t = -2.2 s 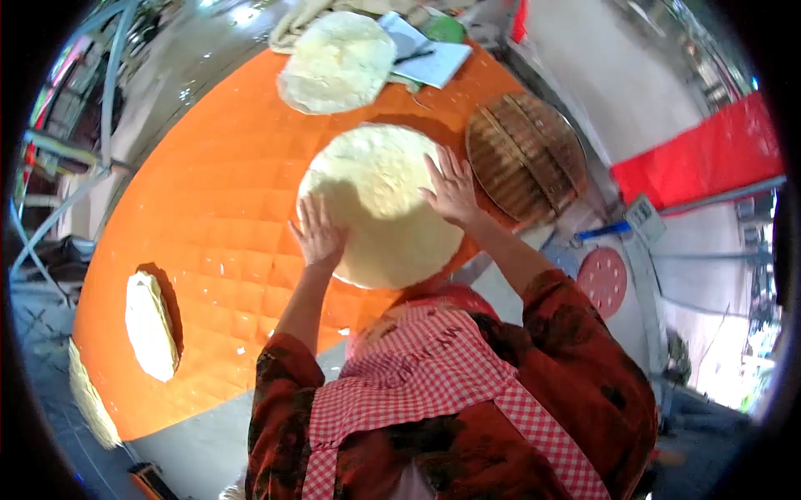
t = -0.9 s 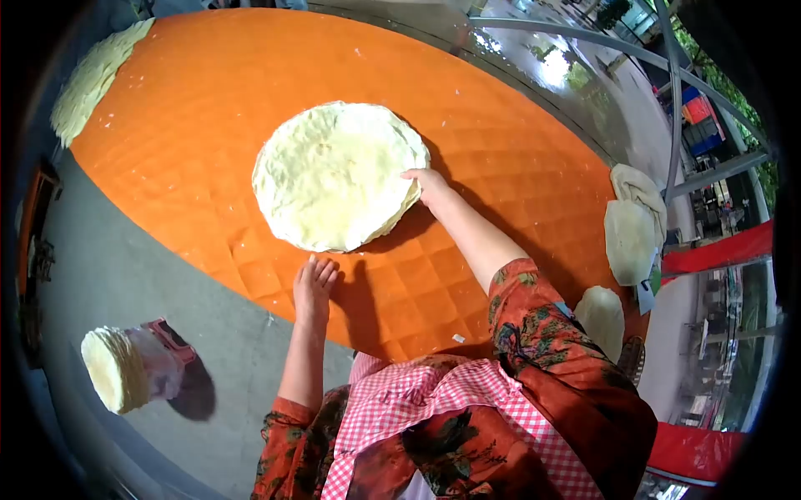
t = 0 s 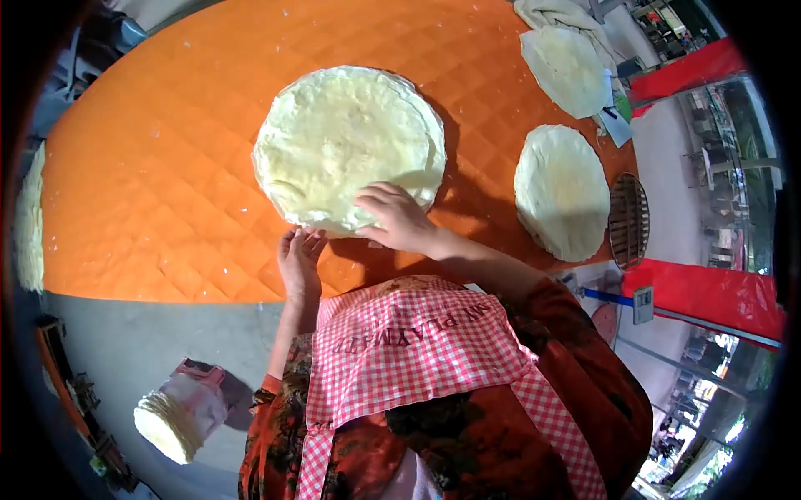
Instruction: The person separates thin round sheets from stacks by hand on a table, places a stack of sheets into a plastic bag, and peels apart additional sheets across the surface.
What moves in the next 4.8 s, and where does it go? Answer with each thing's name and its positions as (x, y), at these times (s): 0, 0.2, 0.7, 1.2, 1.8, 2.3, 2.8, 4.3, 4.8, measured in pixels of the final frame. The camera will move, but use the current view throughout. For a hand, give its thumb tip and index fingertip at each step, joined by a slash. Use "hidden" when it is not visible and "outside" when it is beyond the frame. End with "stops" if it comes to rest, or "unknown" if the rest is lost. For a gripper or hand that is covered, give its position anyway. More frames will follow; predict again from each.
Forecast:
thick stack of round pale sheets: (349, 151) (355, 151) (354, 163) (343, 164) (347, 153) (345, 155) (352, 167) (346, 157) (351, 160)
thin bunch of round pale sheets: (349, 145) (356, 143) (329, 44) (334, 140) (342, 142) (339, 141) (328, 57) (339, 142) (347, 149)
left hand: (298, 232)/(300, 228) (313, 238)/(310, 225) (358, 233)/(354, 216) (322, 237)/(315, 230) (342, 221)/(345, 217) (349, 217)/(341, 207) (359, 215)/(345, 205) (302, 198)/(309, 197) (343, 246)/(347, 243)
right hand: (363, 226)/(359, 203) (361, 213)/(348, 194) (339, 7)/(339, 9) (362, 182)/(353, 181) (369, 209)/(352, 186) (360, 195)/(357, 194) (347, 10)/(348, 6) (357, 199)/(343, 175) (390, 190)/(376, 188)

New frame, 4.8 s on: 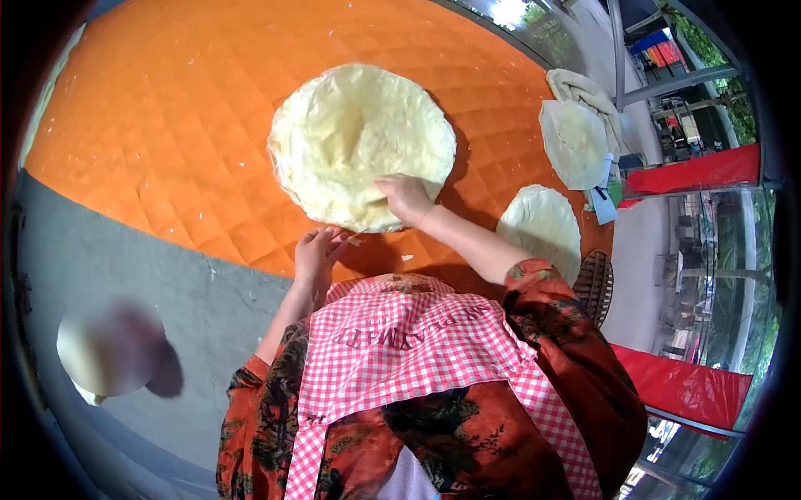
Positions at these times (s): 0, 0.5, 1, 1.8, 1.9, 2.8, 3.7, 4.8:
thin bunch of round pale sheets: (362, 141) (367, 128) (371, 136) (361, 136) (360, 136) outside (358, 137) (356, 140)
left hand: (327, 229)/(331, 228) (352, 216)/(348, 206) (353, 219)/(347, 204) (353, 210)/(349, 203) (352, 210)/(349, 203) (352, 209)/(349, 207) (347, 212)/(346, 207) (329, 210)/(332, 199)
right hand: (387, 193)/(375, 187) (392, 178)/(383, 172) (386, 192)/(379, 184) (357, 210)/(359, 185) (357, 209)/(353, 181) outside (370, 205)/(362, 179) (351, 217)/(349, 190)

